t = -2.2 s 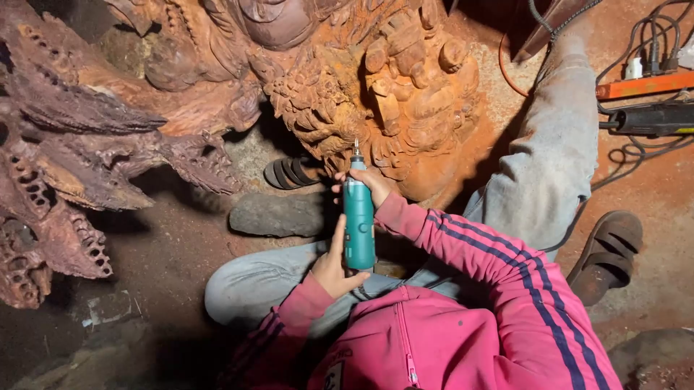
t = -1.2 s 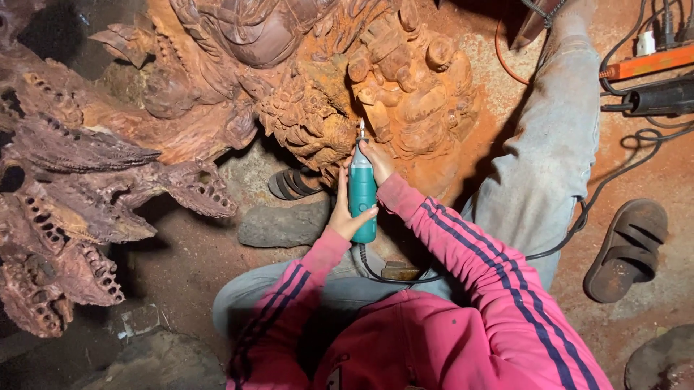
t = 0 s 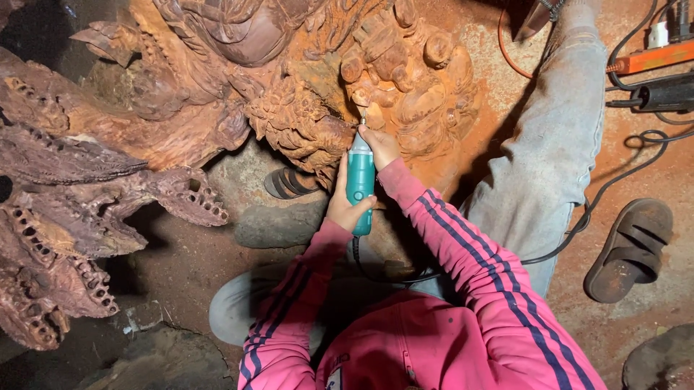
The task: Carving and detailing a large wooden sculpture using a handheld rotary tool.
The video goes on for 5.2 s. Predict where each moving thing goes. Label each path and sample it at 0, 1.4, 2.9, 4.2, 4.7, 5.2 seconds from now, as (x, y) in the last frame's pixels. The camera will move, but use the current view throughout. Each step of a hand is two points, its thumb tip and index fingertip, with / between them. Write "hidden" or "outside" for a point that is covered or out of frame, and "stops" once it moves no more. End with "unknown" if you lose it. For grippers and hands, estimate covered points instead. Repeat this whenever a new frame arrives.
teal rotary carving tool: (360, 184) (356, 188) (384, 174) (376, 184) (353, 177) (344, 171)
left hand: (383, 196)/(347, 151) (375, 203)/(345, 160) (401, 183)/(363, 149) (392, 195)/(351, 159) (366, 204)/(347, 146) (354, 198)/(345, 136)
right hand: (357, 129)/(354, 145) (359, 136)/(365, 160) (361, 121)/(366, 132) (365, 130)/(369, 143) (364, 128)/(360, 144) (364, 123)/(355, 138)

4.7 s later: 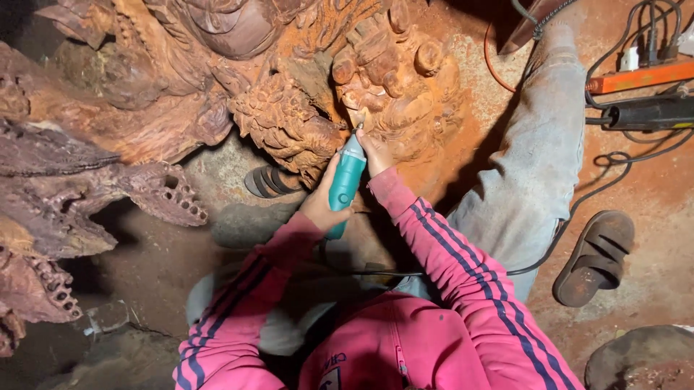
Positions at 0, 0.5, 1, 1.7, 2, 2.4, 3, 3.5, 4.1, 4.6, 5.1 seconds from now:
teal rotary carving tool: (346, 182) (337, 175) (331, 172) (321, 173) (325, 177) (324, 174) (334, 181) (334, 182) (339, 183) (419, 186) (437, 156)
left hand: (360, 211)/(341, 149) (349, 205)/(341, 139) (345, 198)/(340, 132) (331, 204)/(333, 138) (333, 207)/(338, 143) (336, 206)/(337, 140) (344, 211)/(346, 146) (347, 212)/(349, 148) (348, 215)/(350, 148) (445, 187)/(416, 170) (478, 146)/(478, 141)
right hand: (358, 132)/(353, 147) (357, 126)/(347, 141) (352, 122)/(345, 139) (346, 129)/(338, 137) (351, 134)/(341, 144) (349, 131)/(342, 143) (357, 137)/(349, 147) (359, 138)/(352, 153) (364, 137)/(357, 151) (392, 139)/(395, 149) (393, 153)/(406, 144)

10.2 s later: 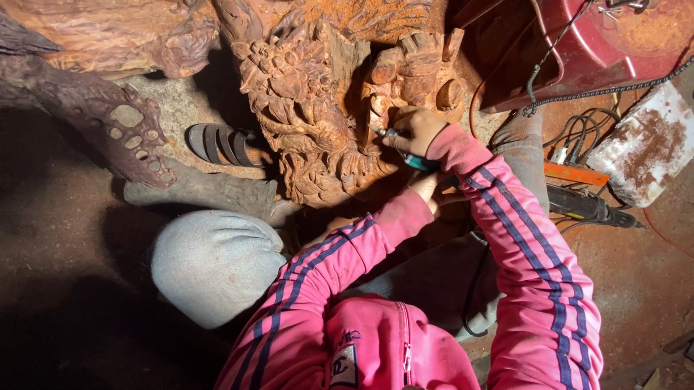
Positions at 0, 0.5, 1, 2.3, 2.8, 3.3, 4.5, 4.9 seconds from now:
teal rotary carving tool: (422, 163) (410, 192) (314, 160) (324, 153) (326, 157) (321, 155) (319, 148) (320, 155)
left hand: (459, 166)/(448, 160) (439, 204)/(416, 175) (319, 194)/(340, 131) (332, 183)/(353, 122) (334, 187)/(353, 129) (330, 183)/(351, 127) (324, 179)/(346, 116) (320, 185)/(344, 127)
right hand: (387, 143)/(400, 138) (431, 134)/(423, 152) (343, 129)/(337, 135) (356, 123)/(340, 126) (356, 128)/(339, 133) (353, 129)/(335, 132) (351, 117)/(334, 125) (354, 130)/(338, 138)

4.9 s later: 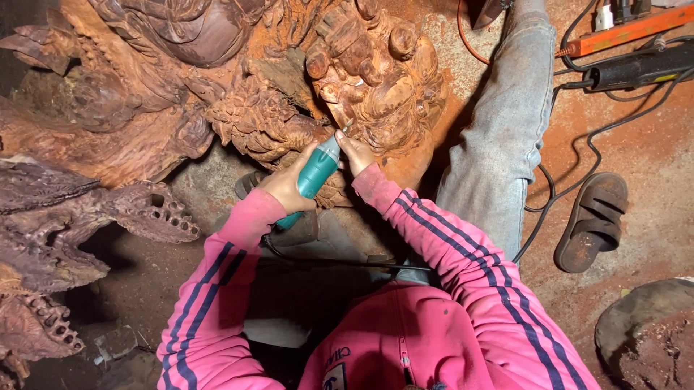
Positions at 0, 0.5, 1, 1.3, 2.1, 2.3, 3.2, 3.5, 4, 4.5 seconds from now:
left hand: (315, 206)/(316, 143) (313, 206)/(313, 143) (311, 206)/(310, 142) (314, 210)/(314, 147) (308, 213)/(310, 151) (307, 211)/(307, 147) (313, 213)/(312, 151) (308, 216)/(309, 156) (315, 207)/(305, 143) (329, 205)/(312, 142)
right hand: (340, 134)/(333, 147) (336, 131)/(331, 147) (333, 131)/(329, 149) (334, 138)/(331, 157) (331, 141)/(329, 159) (330, 137)/(330, 155) (332, 141)/(331, 160) (327, 145)/(329, 165) (324, 130)/(325, 152) (332, 127)/(329, 146)

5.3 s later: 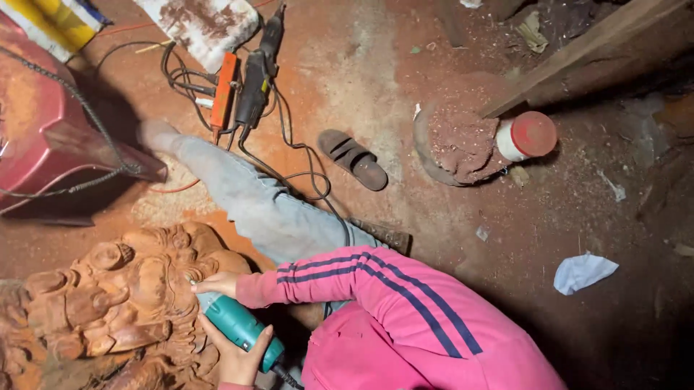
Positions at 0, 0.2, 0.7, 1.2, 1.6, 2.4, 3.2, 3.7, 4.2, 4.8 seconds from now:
teal rotary carving tool: (236, 324) (245, 312) (247, 306) (253, 278) (242, 297) (227, 302) (223, 305) (231, 296) (232, 302) (235, 300)
left hand: (268, 331)/(202, 317) (250, 311)/(208, 302) (233, 300)/(221, 285) (233, 276)/(204, 290) (225, 298)/(201, 313) (190, 315)/(173, 326) (180, 322)/(166, 330) (196, 307)/(180, 316) (201, 308)/(183, 319) (214, 302)/(193, 312)
right hand: (197, 287)/(198, 299) (200, 277)/(203, 282) (188, 278)/(195, 284) (191, 271)/(203, 269) (183, 311)/(203, 296) (174, 314)/(199, 297) (170, 310)/(195, 296) (182, 298)/(207, 285) (179, 306)/(204, 291) (181, 305)/(202, 289)

